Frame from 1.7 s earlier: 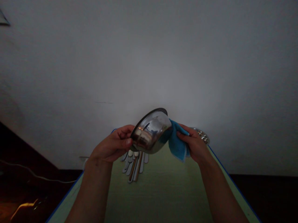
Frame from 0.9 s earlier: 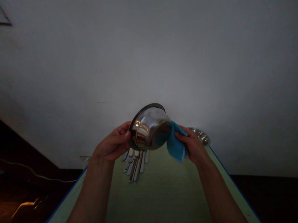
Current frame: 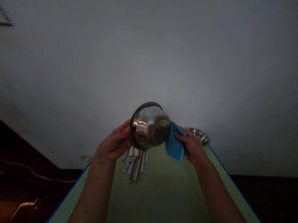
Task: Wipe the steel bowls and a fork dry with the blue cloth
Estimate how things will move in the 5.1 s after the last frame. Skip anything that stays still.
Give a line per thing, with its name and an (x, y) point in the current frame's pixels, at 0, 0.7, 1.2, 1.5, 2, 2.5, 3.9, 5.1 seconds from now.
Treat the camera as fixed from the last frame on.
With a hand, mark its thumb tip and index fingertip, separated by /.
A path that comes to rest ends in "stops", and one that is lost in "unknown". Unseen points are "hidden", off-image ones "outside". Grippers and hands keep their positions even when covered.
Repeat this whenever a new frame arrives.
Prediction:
deep steel bowl: (149, 126) (148, 125) (149, 124) (148, 124) (147, 123) (147, 122) (147, 118) (147, 117)
blue cloth: (175, 142) (173, 142) (172, 142) (172, 142) (171, 143) (170, 145) (168, 146) (168, 149)
left hand: (133, 129)/(139, 121) (134, 121)/(137, 117) (133, 121)/(136, 117) (134, 119)/(136, 116) (133, 119)/(136, 115) (132, 118)/(136, 114) (136, 117)/(139, 112) (140, 117)/(141, 112)
right hand: (173, 133)/(170, 127) (172, 132)/(169, 130) (171, 133)/(168, 132) (171, 133)/(168, 133) (170, 133)/(167, 135) (168, 134)/(165, 135) (165, 135)/(162, 138) (164, 137)/(161, 139)

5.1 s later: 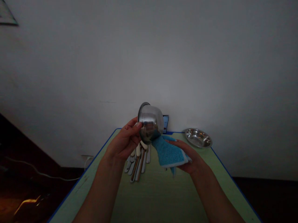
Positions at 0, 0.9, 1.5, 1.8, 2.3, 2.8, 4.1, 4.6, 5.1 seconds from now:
deep steel bowl: (150, 123) (151, 121) (154, 126) (155, 127) (156, 125) (156, 126) (157, 130) (156, 134) (156, 137)
blue cloth: (169, 152) (168, 157) (167, 161) (159, 154) (158, 147) (158, 144) (163, 140) (166, 140) (169, 137)
left hand: (144, 123)/(145, 118) (149, 127)/(148, 120) (148, 124)/(148, 122) (148, 123)/(148, 122) (149, 123)/(151, 121) (152, 126)/(153, 123) (154, 139)/(154, 131) (153, 143)/(154, 135) (153, 145)/(156, 138)

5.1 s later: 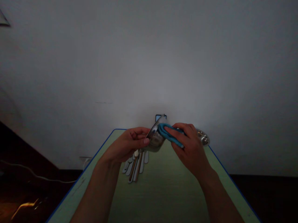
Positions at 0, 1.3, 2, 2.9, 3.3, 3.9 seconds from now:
blue cloth: (169, 134) (174, 135) (178, 140) (181, 142) (181, 144) (181, 145)
left hand: (152, 142)/(156, 135) (149, 143)/(153, 135) (144, 141)/(150, 134) (140, 141)/(147, 134) (139, 140)/(146, 133) (138, 138)/(146, 130)
right hand: (173, 139)/(165, 128) (176, 136)/(170, 124) (175, 135)/(171, 126) (178, 136)/(174, 132) (177, 136)/(175, 135) (176, 135)/(177, 139)

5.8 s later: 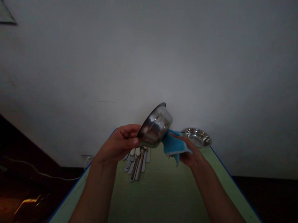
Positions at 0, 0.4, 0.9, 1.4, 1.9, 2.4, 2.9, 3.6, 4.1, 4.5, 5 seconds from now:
deep steel bowl: (155, 126) (158, 126) (161, 127) (161, 125) (160, 123) (158, 123) (150, 125) (152, 129) stops
blue cloth: hidden (175, 146) (175, 146) (174, 147) (173, 148) (173, 148) (177, 158) (165, 143) (166, 142) (169, 140) (169, 140)
left hand: (140, 143)/(147, 132) (144, 146)/(150, 135) (145, 149)/(149, 134) (148, 149)/(152, 133) (150, 146)/(154, 132) (150, 143)/(153, 131) (140, 126)/(143, 121) (139, 126)/(145, 122) (139, 126)/(145, 124) (138, 128)/(144, 125) (138, 130)/(143, 127)

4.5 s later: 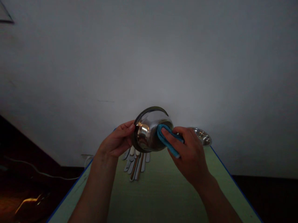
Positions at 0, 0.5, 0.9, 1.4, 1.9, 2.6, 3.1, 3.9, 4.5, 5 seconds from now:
blue cloth: (168, 139) (169, 139) (170, 138) (172, 136) (174, 135) (174, 135) (174, 136) (173, 138) (171, 140) (169, 142)
left hand: (138, 127)/(144, 125) (137, 129)/(143, 126) (136, 129)/(143, 125) (135, 129)/(142, 126) (134, 128)/(141, 125) (133, 128)/(139, 124) (132, 127)/(137, 124) (130, 123)/(133, 121) (131, 121)/(133, 120) (131, 121)/(134, 119)
right hand: (172, 142)/(163, 129) (173, 141)/(164, 128) (174, 141)/(165, 127) (175, 140)/(168, 127) (175, 140)/(169, 126) (176, 140)/(170, 126) (175, 141)/(169, 128) (176, 142)/(169, 129) (175, 144)/(166, 132) (173, 146)/(162, 134)

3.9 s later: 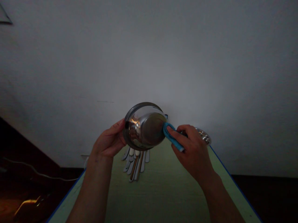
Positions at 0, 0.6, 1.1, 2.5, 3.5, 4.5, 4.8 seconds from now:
blue cloth: (173, 136) (170, 139) (168, 141) (163, 145) (164, 143) (166, 141) (167, 140)
left hand: (128, 121)/(130, 119) (128, 120)/(131, 118) (129, 119)/(132, 117) (132, 119)/(137, 119) (134, 120)/(139, 121) (135, 125)/(141, 124) (135, 126)/(142, 124)
right hand: (176, 141)/(168, 127) (175, 143)/(165, 130) (172, 145)/(161, 133) (168, 148)/(155, 136) (168, 147)/(155, 134) (172, 144)/(159, 131) (172, 143)/(161, 130)

